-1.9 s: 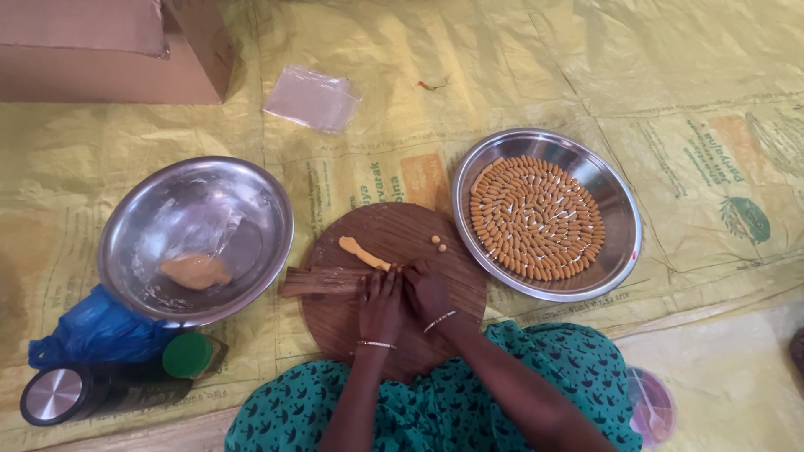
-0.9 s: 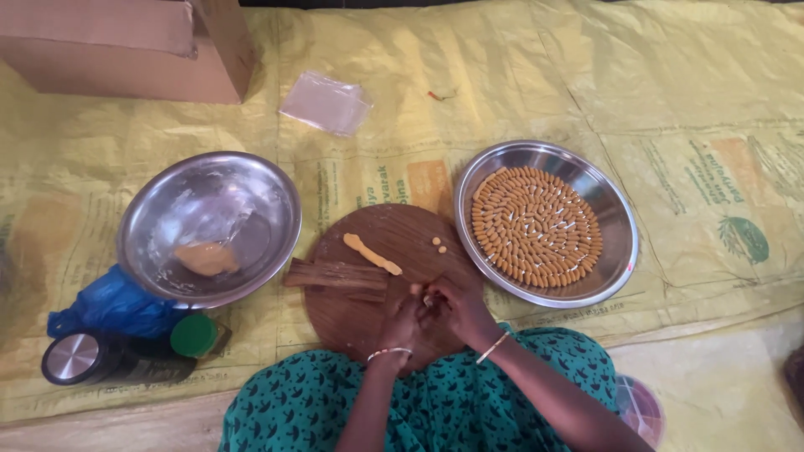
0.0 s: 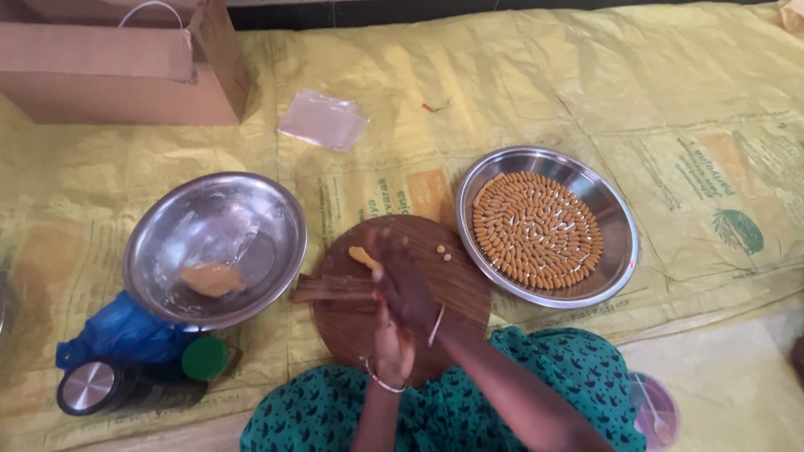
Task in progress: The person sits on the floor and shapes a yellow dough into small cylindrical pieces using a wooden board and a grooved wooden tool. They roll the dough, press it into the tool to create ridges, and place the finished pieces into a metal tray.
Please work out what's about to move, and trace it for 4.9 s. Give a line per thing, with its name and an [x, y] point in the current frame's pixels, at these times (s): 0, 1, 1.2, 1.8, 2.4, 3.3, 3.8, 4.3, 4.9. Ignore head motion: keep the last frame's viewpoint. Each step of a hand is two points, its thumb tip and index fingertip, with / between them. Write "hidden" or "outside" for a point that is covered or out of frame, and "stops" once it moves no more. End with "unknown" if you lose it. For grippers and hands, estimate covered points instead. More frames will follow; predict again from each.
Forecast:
left hand: [371, 297]/[386, 277] [348, 300]/[376, 273] [368, 297]/[398, 273] [342, 297]/[369, 272] [362, 296]/[397, 277] [356, 302]/[381, 283] [340, 298]/[367, 276] [374, 288]/[355, 261] [311, 293]/[282, 285]
right hand: [377, 278]/[375, 239] [363, 330]/[357, 293] [373, 311]/[365, 278] [362, 326]/[360, 288] [360, 295]/[373, 259] [362, 298]/[362, 263] [358, 324]/[355, 285] [390, 317]/[374, 318] [423, 283]/[410, 280]

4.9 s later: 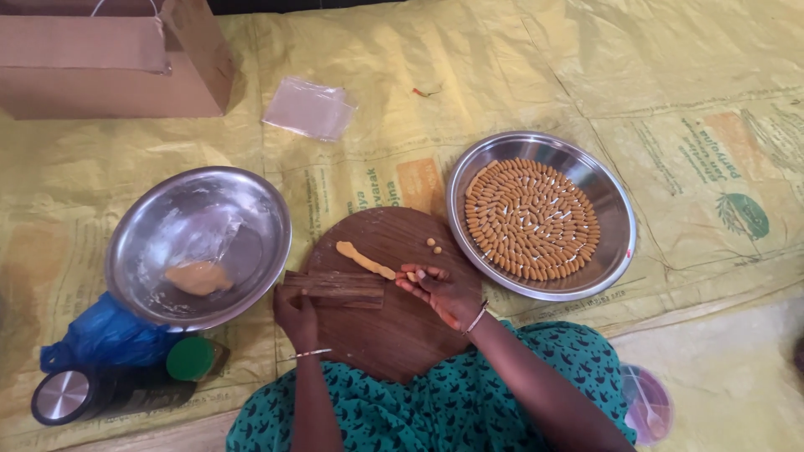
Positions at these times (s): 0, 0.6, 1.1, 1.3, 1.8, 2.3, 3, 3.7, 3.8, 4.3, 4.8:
grooved wooden tool: [334, 289] [352, 291] [371, 292] [374, 292] [374, 289] [374, 290] [373, 292] [371, 293] stops
small yellow dough piece: [420, 274] [420, 267] [404, 281] [404, 276] [390, 284] [392, 283] [386, 285] [382, 291] [381, 293] [387, 288] [391, 288]
left hand: [305, 286]/[276, 279] [325, 302]/[315, 289] [360, 292]/[356, 286] [360, 288]/[359, 277] [363, 287]/[362, 272] [363, 284]/[365, 272] [365, 285]/[366, 270] [364, 287]/[365, 273] [363, 289]/[365, 274] [364, 291]/[364, 276] [361, 294]/[361, 280]
right hand: [416, 275]/[403, 272] [420, 265]/[414, 271] [401, 277]/[395, 274] [404, 274]/[398, 281] [392, 285]/[390, 282] [392, 283]/[392, 281] [387, 285]/[388, 279] [382, 291]/[385, 288] [382, 292]/[386, 289] [384, 288]/[389, 286] [390, 288]/[396, 285]

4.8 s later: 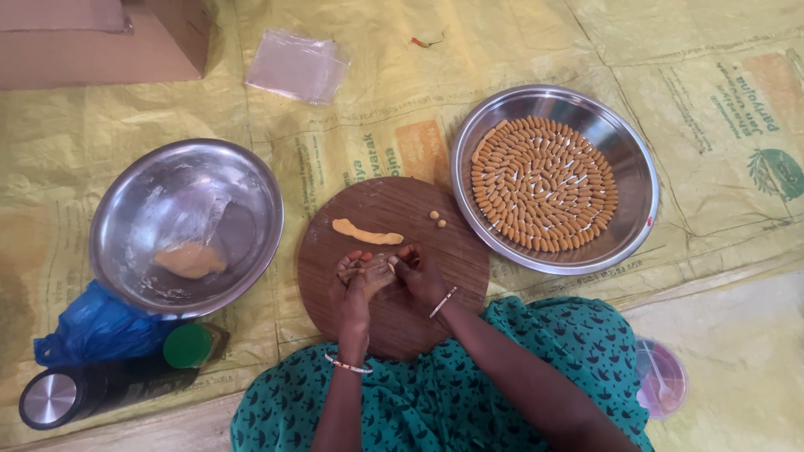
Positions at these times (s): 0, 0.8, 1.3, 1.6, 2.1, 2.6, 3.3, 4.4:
small yellow dough piece: [393, 261] [401, 259] [405, 254] [409, 256] [414, 255] [432, 244] stops
small yellow dough piece: [442, 223] [442, 223] [442, 223] [442, 223] [442, 223] [444, 223] [384, 265] [392, 265]
right hand: [392, 260]/[399, 257] [400, 256]/[407, 252] [405, 252]/[406, 253] [411, 248]/[413, 253] [415, 253]/[420, 252] [451, 227]/[446, 212] [386, 262]/[390, 261] [392, 264]/[404, 261]

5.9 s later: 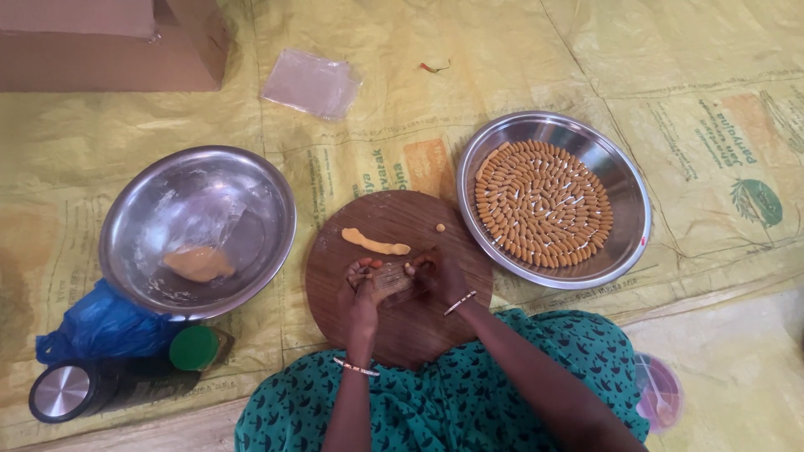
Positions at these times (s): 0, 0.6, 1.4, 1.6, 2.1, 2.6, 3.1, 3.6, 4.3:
small yellow dough piece: [408, 269] [423, 255] stops
small yellow dough piece: [441, 227] [440, 233] [383, 283] [383, 280] [388, 276] [395, 277] [400, 275] [409, 269] [416, 270]
right hand: [412, 270]/[418, 265] [439, 242]/[436, 230] [382, 282]/[389, 278] [383, 280]/[389, 276] [386, 276]/[396, 274] [394, 275]/[403, 273] [399, 268]/[406, 265] [411, 266]/[411, 268] [416, 264]/[421, 264]

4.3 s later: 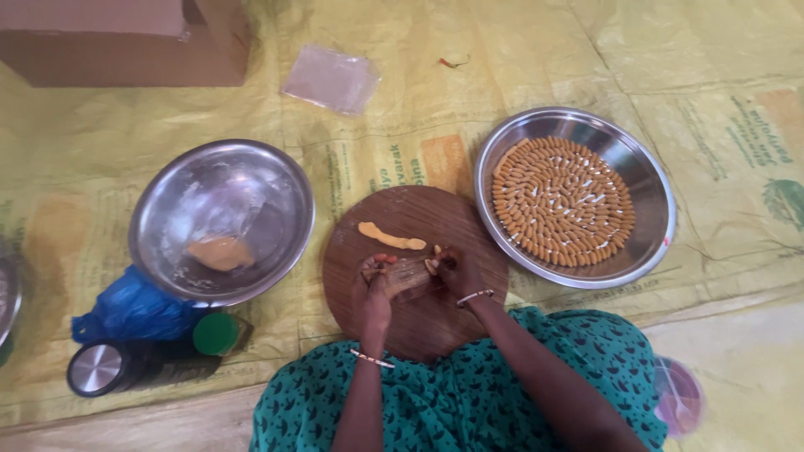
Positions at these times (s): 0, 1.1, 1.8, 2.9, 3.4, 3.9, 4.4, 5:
grooved wooden tool: [400, 275] [358, 285] [366, 290] stops
small yellow dough piece: [450, 252] [450, 252] [450, 252] [450, 252] [450, 252] [450, 252] [480, 219] [507, 189]
small yellow dough piece: [431, 266] [477, 251] [500, 228] [488, 191] stops
left hand: [383, 270]/[385, 258] [308, 289]/[298, 278] [468, 300]/[469, 283] [472, 314]/[469, 299] [474, 313]/[471, 297] [476, 313]/[472, 297] [458, 295]/[458, 279] [472, 317]/[476, 302]
right hand: [431, 260]/[435, 260] [478, 244]/[473, 239] [506, 225]/[498, 219] [492, 197]/[493, 190] [488, 199]/[488, 195] [489, 199]/[489, 189] [429, 276]/[430, 256] [503, 193]/[503, 184]

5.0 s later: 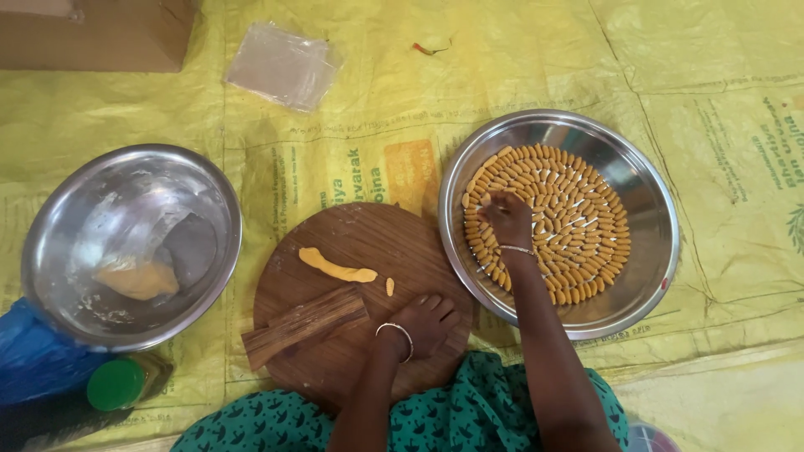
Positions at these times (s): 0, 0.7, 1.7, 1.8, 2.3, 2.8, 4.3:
small yellow dough piece: [485, 201] [465, 215] [466, 215] [466, 215] hidden hidden hidden
small yellow dough piece: [389, 286] [389, 286] hidden hidden [450, 222] hidden hidden
left hand: [443, 336]/[449, 319] [442, 338]/[449, 318] [423, 303]/[423, 279] [429, 310]/[430, 286] [441, 333]/[450, 314] [442, 334]/[448, 316] [402, 327]/[396, 302]
right hand: [486, 200]/[486, 190] [469, 222]/[468, 211] [383, 294]/[385, 268] [387, 287]/[386, 268] [458, 222]/[452, 214] [471, 231]/[473, 226] [441, 285]/[425, 258]

